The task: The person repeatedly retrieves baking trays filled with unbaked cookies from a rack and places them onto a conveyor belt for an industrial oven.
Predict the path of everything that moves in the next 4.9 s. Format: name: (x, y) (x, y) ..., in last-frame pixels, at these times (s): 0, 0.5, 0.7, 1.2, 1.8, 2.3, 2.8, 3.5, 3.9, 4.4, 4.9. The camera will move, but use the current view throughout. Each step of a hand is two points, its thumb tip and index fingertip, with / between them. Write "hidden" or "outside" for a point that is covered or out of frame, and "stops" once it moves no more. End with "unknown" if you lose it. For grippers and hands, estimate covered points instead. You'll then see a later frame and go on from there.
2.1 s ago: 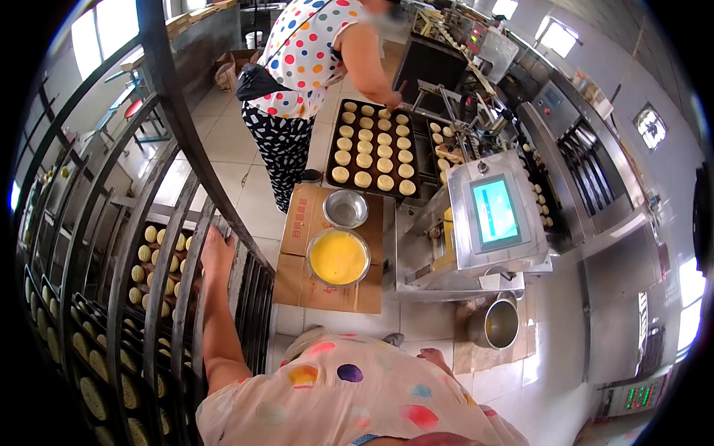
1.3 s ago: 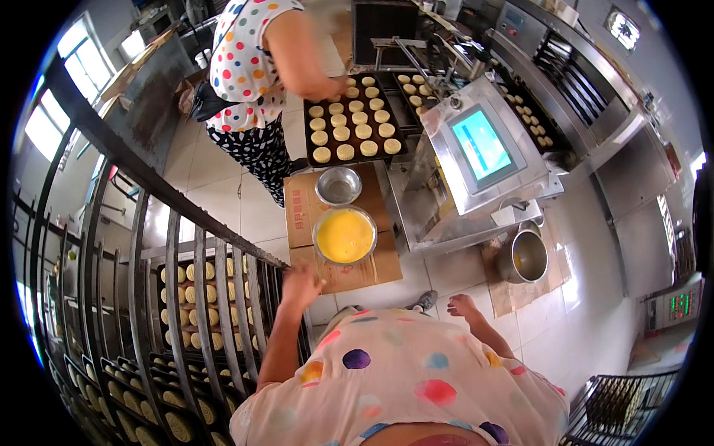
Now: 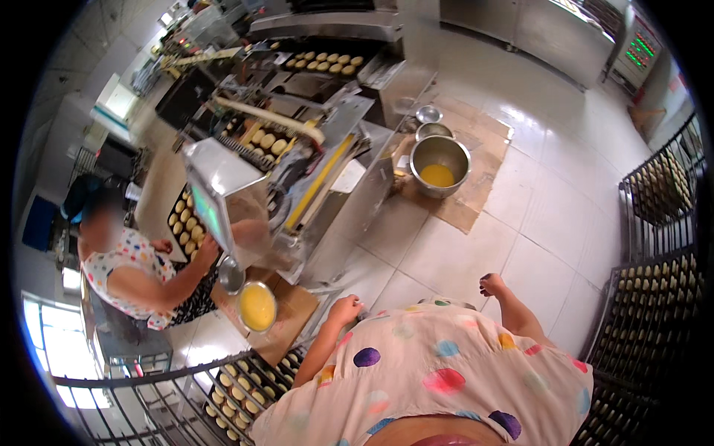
left hand: (364, 304)/(358, 300) (399, 243)/(391, 245) (435, 209)/(429, 211) (510, 175)/(502, 175) (530, 135)/(522, 135) (586, 110)/(582, 110) (583, 85)/(579, 86) (618, 85)/(616, 86) (654, 119)/(652, 121) (676, 160)/(675, 162) (679, 175)/(679, 179)
right hand: (480, 282)/(479, 282) (507, 308)/(505, 309) (524, 308)/(523, 308) (545, 293)/(542, 294) (592, 187)/(589, 188) (613, 184)/(610, 187) (622, 152)/(621, 155) (630, 130)/(628, 132) (651, 137)/(649, 139) (663, 155)/(662, 156) (662, 158)/(662, 157)

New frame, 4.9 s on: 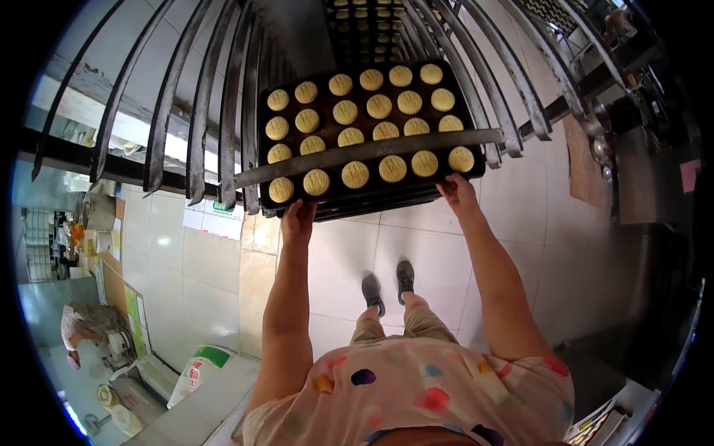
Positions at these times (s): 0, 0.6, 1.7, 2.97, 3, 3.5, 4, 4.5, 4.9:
dark baking tray of round unbaked cookies: (368, 133) (376, 186) (460, 391) (481, 424) (481, 425) (486, 421) (488, 421) (488, 427) (491, 422)
left hand: (299, 201)/(299, 193) (260, 243)/(282, 241) (356, 351)/(365, 328) (541, 356)/(533, 341) (540, 358)/(531, 344) (529, 356)/(520, 340) (525, 360)/(520, 340) (483, 351)/(506, 341) (482, 318)/(492, 316)
right hand: (448, 176)/(450, 178) (497, 193)/(484, 195) (483, 435)/(473, 426) outside outside outside outside outside outside

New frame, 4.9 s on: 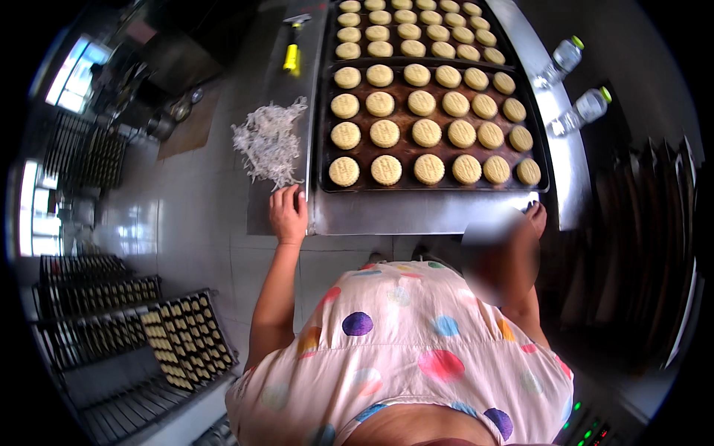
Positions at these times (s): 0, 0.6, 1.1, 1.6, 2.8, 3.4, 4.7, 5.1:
left hand: (301, 195)/(296, 187) (310, 195)/(303, 190) (310, 195)/(303, 189) (310, 197)/(303, 193) (311, 202)/(302, 190) (310, 202)/(302, 192) (322, 195)/(314, 187) (323, 196)/(313, 189)
right hand: (537, 204)/(537, 203) (532, 198)/(535, 198) (537, 201)/(541, 202) (537, 207)/(540, 206) (534, 214)/(537, 211) (533, 213)/(536, 211) (531, 201)/(534, 202) (520, 192)/(523, 193)

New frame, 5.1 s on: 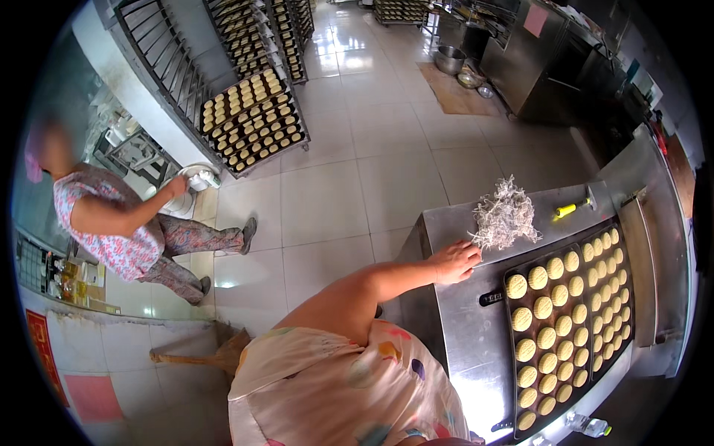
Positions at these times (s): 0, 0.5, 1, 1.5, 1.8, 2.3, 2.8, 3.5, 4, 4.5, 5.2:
dark baking tray of round unbaked cookies: (244, 103) (244, 103) (244, 103) (244, 103) (244, 103) (244, 103) (244, 103) (244, 103) (245, 104) (248, 115) (250, 134)
left hand: (471, 271)/(476, 261) (471, 269)/(477, 261) (469, 269)/(475, 260) (466, 268)/(472, 261) (468, 268)/(475, 260) (302, 258)/(304, 257) (244, 203)/(248, 206) (213, 153)/(215, 156) (217, 133)/(218, 133) (211, 153)/(214, 156) (194, 153)/(202, 165)
right hand: (491, 427)/(489, 429) (481, 441)/(478, 441) (480, 440)/(478, 442) (475, 439)/(475, 441) (469, 426)/(470, 423) (357, 288)/(361, 283) (320, 189)/(321, 189) (289, 111)/(291, 115) (279, 99)/(280, 100) (289, 107)/(289, 109) (296, 108)/(303, 123)

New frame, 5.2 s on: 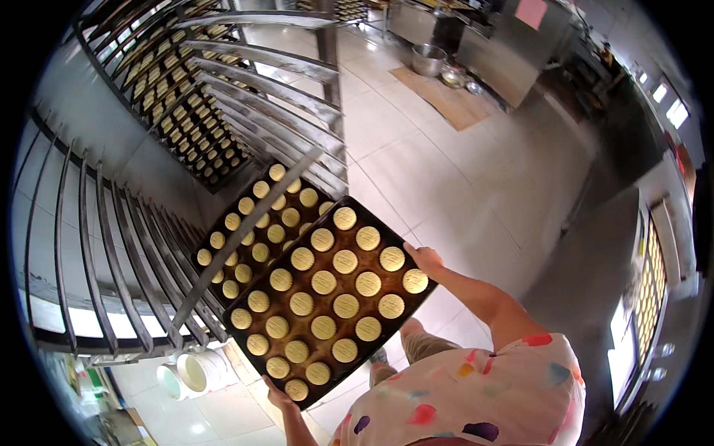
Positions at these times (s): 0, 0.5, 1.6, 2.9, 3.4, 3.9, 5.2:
dark baking tray of round unbaked cookies: (325, 299) (440, 358) (547, 375) (540, 368) (543, 368) stops
left hand: (263, 377)/(279, 376) (330, 403)/(335, 396) (522, 314)/(512, 312) (492, 320)/(477, 318) (497, 319)/(480, 322) (497, 318)/(476, 317) (497, 320)/(474, 323)
right hand: (406, 244)/(414, 257) (545, 352)/(531, 360) (547, 442)/(531, 444) stops

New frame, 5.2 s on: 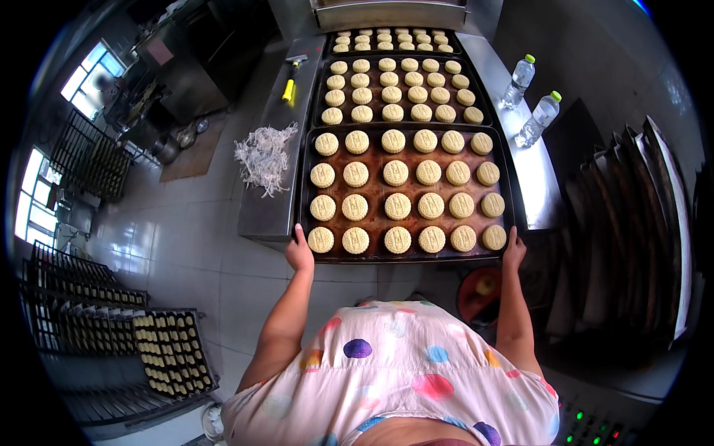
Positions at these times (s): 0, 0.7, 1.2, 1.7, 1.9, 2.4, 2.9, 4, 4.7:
left hand: (299, 226)/(302, 244) (300, 224)/(305, 243) (299, 225)/(304, 243) (299, 226)/(303, 243) (299, 225)/(302, 243) (299, 226)/(302, 240) (296, 234)/(314, 235) (303, 232)/(316, 230) (304, 228)/(317, 228)
right hand: (514, 226)/(508, 237) (514, 227)/(508, 239) (515, 226)/(507, 238) (514, 227)/(508, 238) (514, 227)/(508, 236) (513, 228)/(507, 238) (508, 238)/(495, 243) (507, 236)/(501, 234) (503, 235)/(499, 230)

